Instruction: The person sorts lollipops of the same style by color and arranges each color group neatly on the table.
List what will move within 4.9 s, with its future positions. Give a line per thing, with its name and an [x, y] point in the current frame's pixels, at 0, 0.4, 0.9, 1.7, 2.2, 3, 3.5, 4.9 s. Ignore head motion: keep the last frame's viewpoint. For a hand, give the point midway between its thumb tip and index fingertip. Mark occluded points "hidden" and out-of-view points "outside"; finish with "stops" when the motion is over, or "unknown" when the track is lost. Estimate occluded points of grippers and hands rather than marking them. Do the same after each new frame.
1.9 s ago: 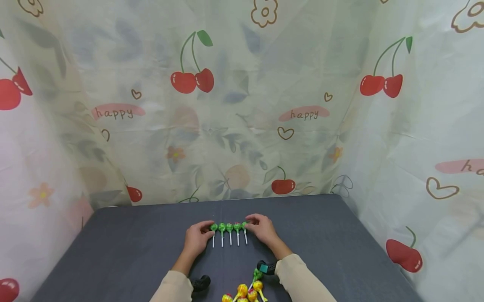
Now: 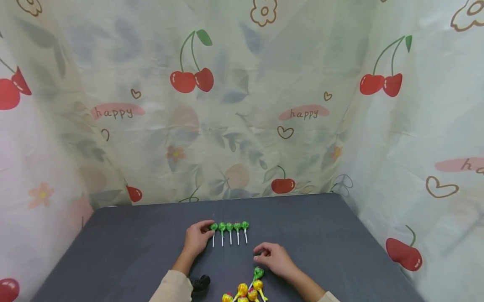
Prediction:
green lollipop: [256, 276] [256, 276] [255, 277] [256, 265] [257, 245] [255, 231] stops
right hand: [254, 252] [253, 256] [252, 264] [254, 255] [255, 235] [252, 221] stops

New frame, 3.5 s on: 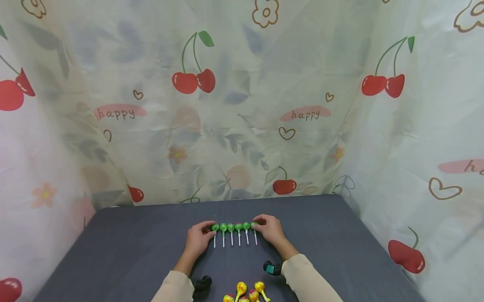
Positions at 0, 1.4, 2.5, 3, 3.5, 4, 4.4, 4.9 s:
left hand: [217, 224] [217, 224] [216, 224] [216, 223] [214, 230] [230, 248] [240, 268] [244, 280]
right hand: [253, 221] [255, 219] [255, 220] [257, 220] [262, 231] [258, 250] [257, 270] [257, 282]

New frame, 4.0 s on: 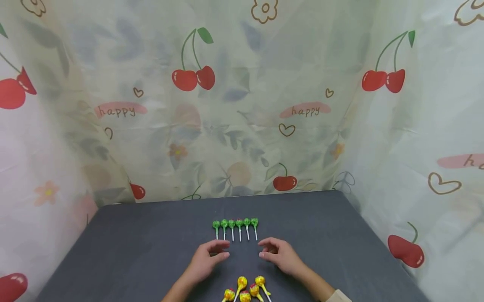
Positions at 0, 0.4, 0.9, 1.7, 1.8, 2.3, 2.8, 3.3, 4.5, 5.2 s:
yellow lollipop: [241, 285] [241, 285] [241, 285] [239, 278] [237, 275] [222, 256] [216, 252] stops
yellow lollipop: [262, 284] [262, 284] [262, 285] [262, 283] [262, 283] [262, 283] [262, 283] [262, 283] [260, 267] [242, 245]
left hand: [230, 244] [241, 263] [245, 275] [242, 267] [240, 263] [225, 244] [220, 241] stops
right hand: [258, 246] [258, 266] [257, 277] [257, 276] [257, 276] [257, 276] [257, 276] [257, 276] [255, 257] [240, 235]

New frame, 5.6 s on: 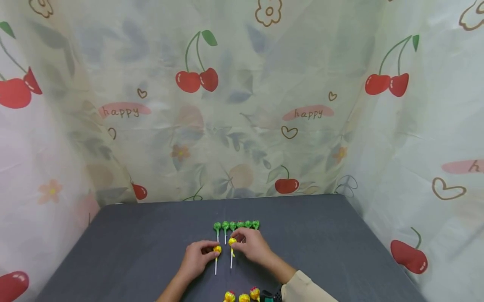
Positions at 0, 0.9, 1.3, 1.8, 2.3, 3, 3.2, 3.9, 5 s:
yellow lollipop: [229, 297] [229, 297] [229, 297] [229, 297] [229, 297] [229, 297] [229, 297] [229, 297] [230, 284]
right hand: [232, 239] [226, 245] [225, 245] [225, 245] [227, 243] [226, 262] [225, 272] [225, 290] [230, 274]

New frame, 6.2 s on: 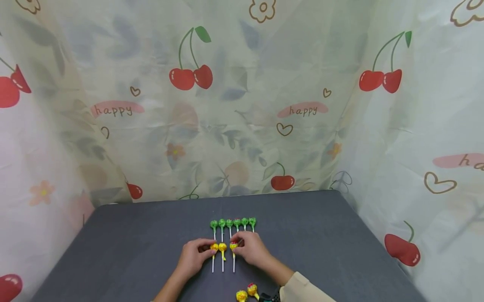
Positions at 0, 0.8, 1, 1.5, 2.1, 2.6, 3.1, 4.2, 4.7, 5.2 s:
yellow and red lollipop: [253, 292] [253, 292] [253, 292] [253, 292] [253, 292] [253, 292] [253, 292] [253, 290] [250, 272] [245, 254]
right hand: [232, 243] [230, 242] [230, 241] [230, 241] [232, 242] [234, 241] [244, 248] [250, 284] [247, 263] [243, 246]

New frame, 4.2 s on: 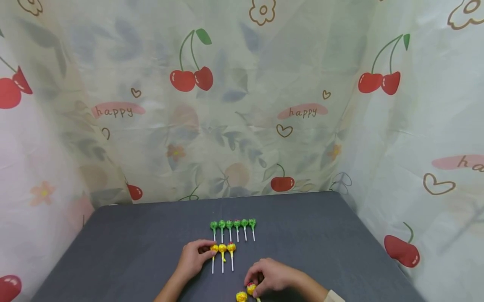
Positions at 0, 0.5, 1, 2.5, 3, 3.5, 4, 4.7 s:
yellow and red lollipop: [253, 291] [250, 274] [245, 255] [240, 252] stops
right hand: [250, 285] [246, 264] [243, 247] [240, 237] [239, 240] [236, 259] [235, 281] [242, 292]

